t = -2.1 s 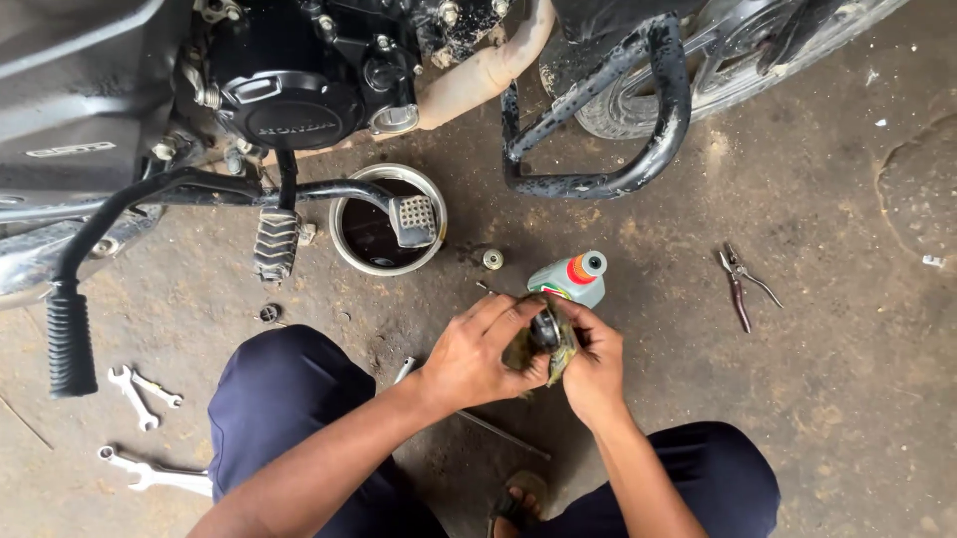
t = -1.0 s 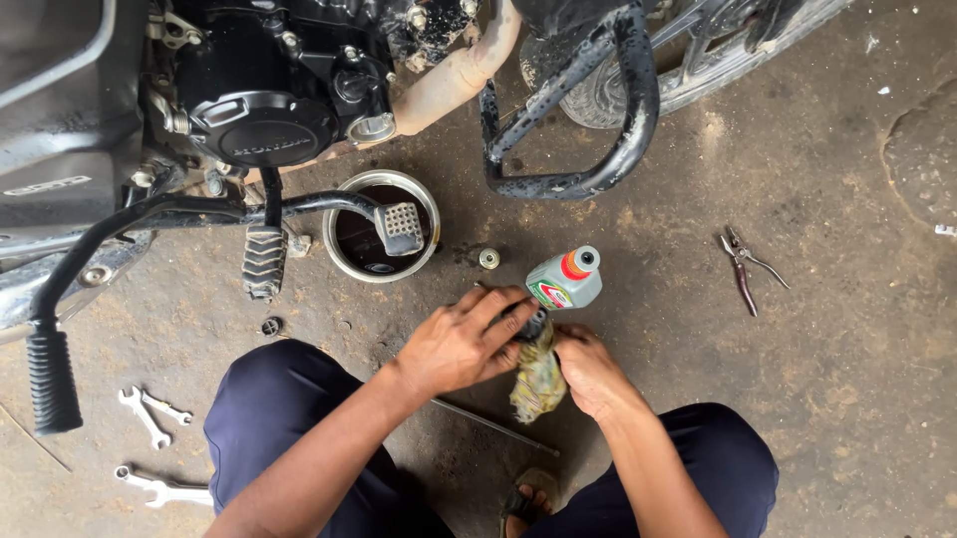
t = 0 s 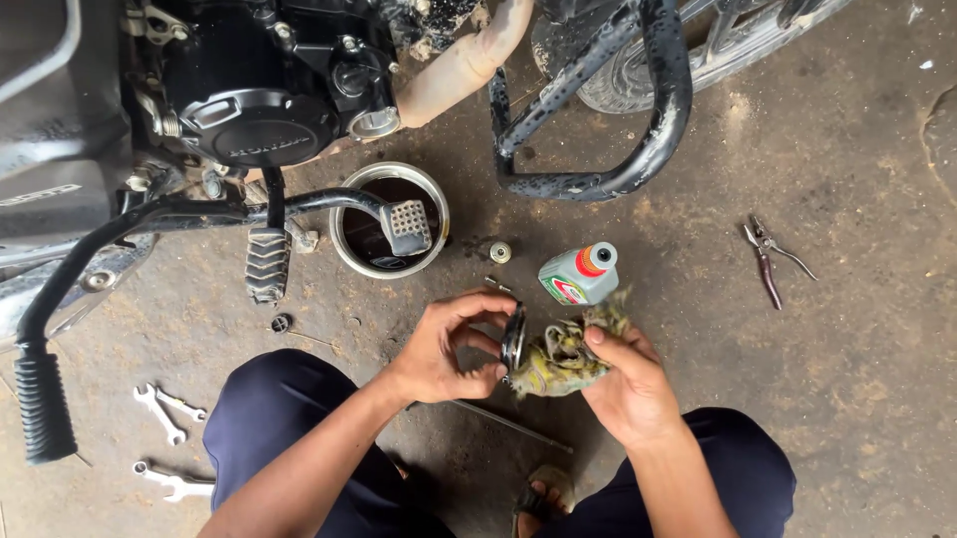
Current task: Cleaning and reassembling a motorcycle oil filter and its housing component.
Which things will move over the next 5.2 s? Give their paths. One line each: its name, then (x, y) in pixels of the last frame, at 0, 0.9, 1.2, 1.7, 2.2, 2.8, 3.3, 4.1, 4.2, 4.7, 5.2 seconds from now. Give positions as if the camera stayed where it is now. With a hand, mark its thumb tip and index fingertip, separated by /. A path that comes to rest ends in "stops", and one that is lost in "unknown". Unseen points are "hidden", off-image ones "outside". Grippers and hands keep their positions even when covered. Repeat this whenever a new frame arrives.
round metal oil filter cover: (513, 339) (509, 330) (505, 323) (494, 329) (500, 341) (497, 329) (481, 326) (493, 325) (492, 326) (494, 366) (503, 384)
dirty yellow rag: (565, 354) (549, 337) (543, 351) (562, 366) (550, 335) (544, 327) (524, 346) (514, 408) (519, 412) (560, 396) (565, 412)
left hand: (499, 373)/(520, 311) (511, 358)/(508, 316) (506, 342)/(507, 313) (471, 331)/(517, 314) (482, 317)/(509, 332) (457, 289)/(500, 308) (445, 297)/(485, 311) (487, 323)/(482, 298) (492, 335)/(483, 302) (480, 373)/(489, 329) (490, 378)/(497, 343)
right hand: (598, 329)/(580, 313) (534, 345)/(534, 332) (530, 356)/(527, 343) (559, 373)/(552, 354) (535, 340)/(530, 321) (524, 323)/(525, 321) (512, 330)/(516, 340) (527, 349)/(517, 346) (530, 355)/(520, 349) (525, 417)/(523, 406) (520, 427)/(538, 418)

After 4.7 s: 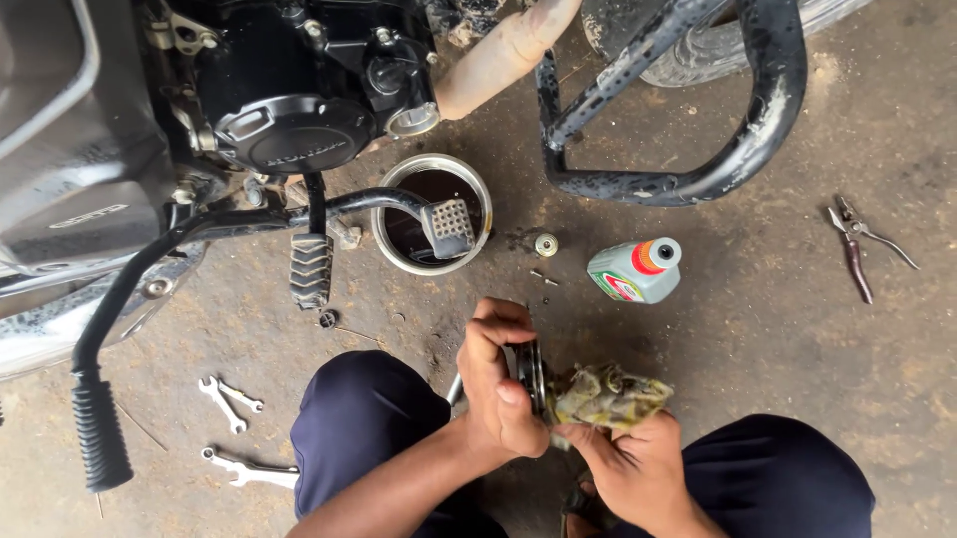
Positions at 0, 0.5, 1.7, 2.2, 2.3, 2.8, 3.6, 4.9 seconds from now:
round metal oil filter cover: (528, 374) (538, 395) (557, 390) (532, 334) (543, 345) (507, 323) (493, 324) (505, 329)
dirty yellow rag: (601, 399) (607, 419) (582, 413) (599, 338) (606, 325) (564, 423) (577, 362) (523, 386)
left hand: (513, 384)/(523, 330) (523, 390)/(532, 347) (557, 397)/(563, 355) (478, 290)/(549, 311) (494, 300)/(555, 321) (441, 278)/(526, 293) (427, 281)/(517, 295) (529, 311)/(518, 320)
right hand: (563, 421)/(561, 408) (558, 433)/(578, 424) (581, 380)/(583, 387) (587, 353)/(585, 342) (589, 342)/(590, 331) (583, 403)/(596, 409) (549, 361)/(567, 334) (530, 344)/(538, 326)

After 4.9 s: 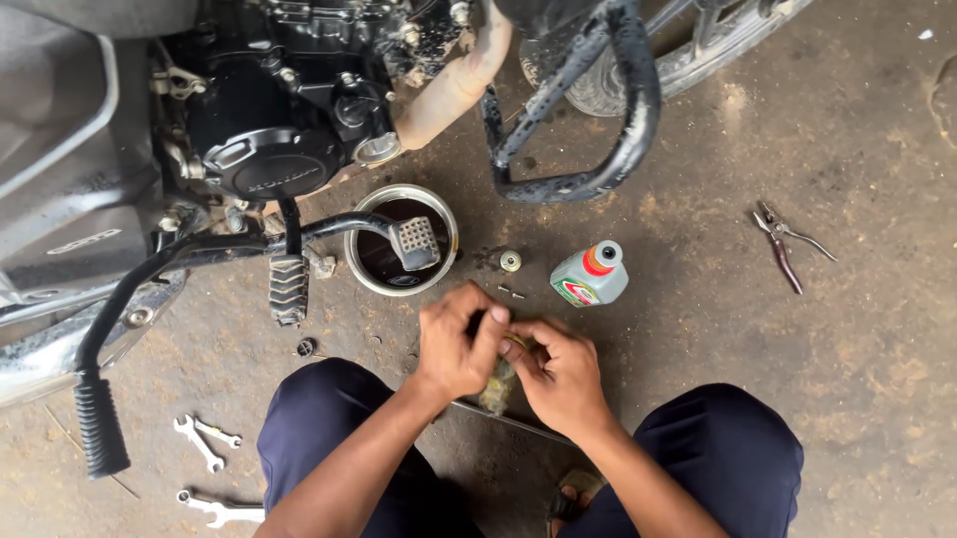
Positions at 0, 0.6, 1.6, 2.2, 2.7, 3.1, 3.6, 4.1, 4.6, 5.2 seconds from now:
round metal oil filter cover: (478, 324) hidden (515, 330) (512, 332) (505, 322) (513, 318) (477, 308) (478, 308) (498, 315) (509, 312)
dirty yellow rag: (501, 381) (500, 352) (506, 389) (517, 389) (509, 358) (526, 329) (536, 321) (501, 302) (501, 331) (534, 367)
left hand: (498, 305)/(490, 317) (495, 295)/(491, 309) (508, 311)/(506, 310) (512, 323)/(512, 312) (488, 288)/(511, 307) (503, 293)/(518, 298) (443, 268)/(487, 282) (465, 268)/(484, 293) (490, 287)/(486, 304) (498, 312)/(513, 294)
right hand: (504, 341)/(511, 325) (508, 343)/(507, 325) (512, 341)/(512, 346) (520, 342)/(515, 349) (523, 348)/(515, 329) (522, 324)/(522, 330) (549, 304)/(540, 303) (511, 324)/(504, 291) (505, 328)/(512, 323) (546, 339)/(524, 348)

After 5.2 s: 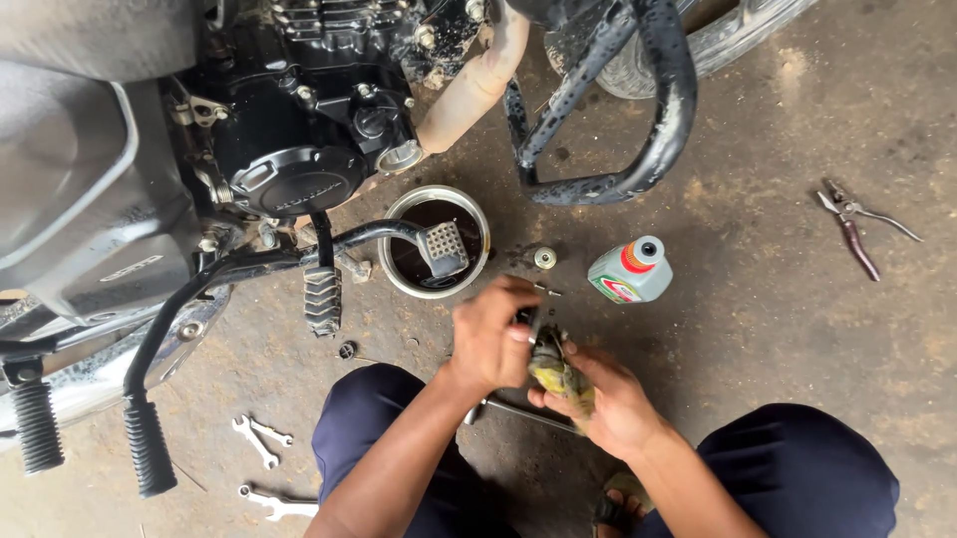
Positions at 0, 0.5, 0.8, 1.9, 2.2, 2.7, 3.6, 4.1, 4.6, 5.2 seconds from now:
round metal oil filter cover: (528, 321) (495, 361) (504, 408) hidden hidden hidden (529, 355) (525, 342) (532, 344) (538, 360)
dirty yellow rag: (558, 375) (560, 404) (561, 399) (565, 375) (548, 407) (544, 399) (533, 396) (545, 376) (553, 367) (563, 356)
left hand: (516, 323)/(533, 300) (425, 299)/(519, 336) (428, 330)/(539, 387) (555, 341)/(547, 361) (550, 327)/(535, 355) (545, 327)/(531, 355) (517, 319)/(533, 332) (509, 309)/(531, 319) (521, 293)/(542, 334) (542, 300)/(537, 333)
right hand: (571, 346)/(547, 355) (556, 403)/(574, 405) (571, 431)/(570, 412) (554, 398)/(559, 385) (556, 388)/(560, 372) (547, 381)/(550, 367) (539, 372)/(538, 360) (536, 369)/(540, 347) (556, 362)/(550, 346) (556, 349)/(561, 337)

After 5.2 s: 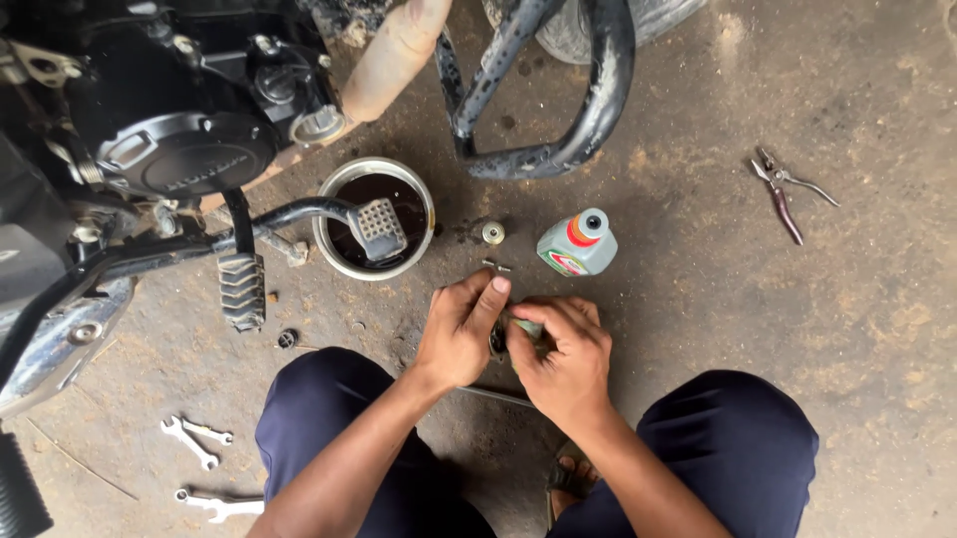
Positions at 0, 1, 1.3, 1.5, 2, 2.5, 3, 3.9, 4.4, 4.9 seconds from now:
round metal oil filter cover: (498, 335) (491, 318) (493, 321) (504, 310) (496, 326) (499, 320) (492, 324) (304, 423) (459, 319) (490, 321)
dirty yellow rag: (523, 330) (500, 354) (493, 360) (511, 358) (510, 331) (513, 349) (504, 362) (513, 404) (516, 403) (512, 374)
left hand: (500, 273)/(497, 306) (469, 284)/(489, 292) (485, 291)/(482, 298) (503, 297)/(499, 285) (479, 286)/(499, 293) (484, 262)/(525, 303) (503, 268)/(509, 301) (385, 257)/(485, 326) (476, 238)/(520, 284) (506, 298)/(501, 305)
right hand: (517, 323)/(521, 310) (490, 334)/(492, 316) (491, 342)/(492, 325) (504, 319)/(502, 310) (509, 338)/(506, 313) (515, 346)/(507, 330) (512, 354)/(508, 331) (511, 408)/(509, 385) (522, 402)/(527, 377) (554, 366)/(545, 360)

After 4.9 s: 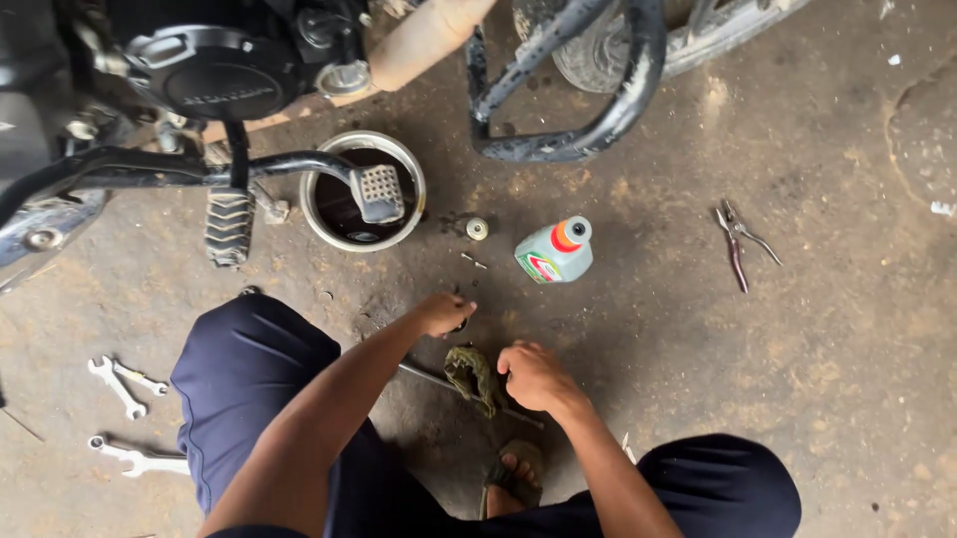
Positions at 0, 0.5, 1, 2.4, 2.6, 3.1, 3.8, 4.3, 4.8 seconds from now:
round metal oil filter cover: (459, 321) (464, 296) stops
dirty yellow rag: (473, 377) (474, 370) (480, 364) (455, 387) (455, 387) (455, 387) (455, 387) (455, 387) hidden
small cylindrical oil filter with black seal: (577, 230) (577, 230) (577, 230) (577, 230) (577, 230) (577, 230) (468, 307) (459, 302) (459, 302)
grey oil bottle with red cap: (552, 254) (552, 254) (552, 254) (552, 254) (552, 254) (552, 254) (552, 254) (552, 254) (470, 468)
left hand: (474, 304)/(467, 311) (460, 266)/(445, 255) (478, 355)/(483, 347) (424, 312)/(408, 290) (463, 330)/(436, 307) (492, 328)/(484, 277) (441, 309)/(414, 278) (441, 315)/(415, 290) (529, 318)/(602, 385)
right hand: (515, 374)/(507, 367) (491, 387)/(500, 376) (476, 344)/(486, 359) (469, 352)/(473, 350) (547, 303)/(557, 298) (571, 277)/(622, 223) (456, 314)/(474, 293) (535, 289)/(590, 283) (510, 461)/(492, 363)

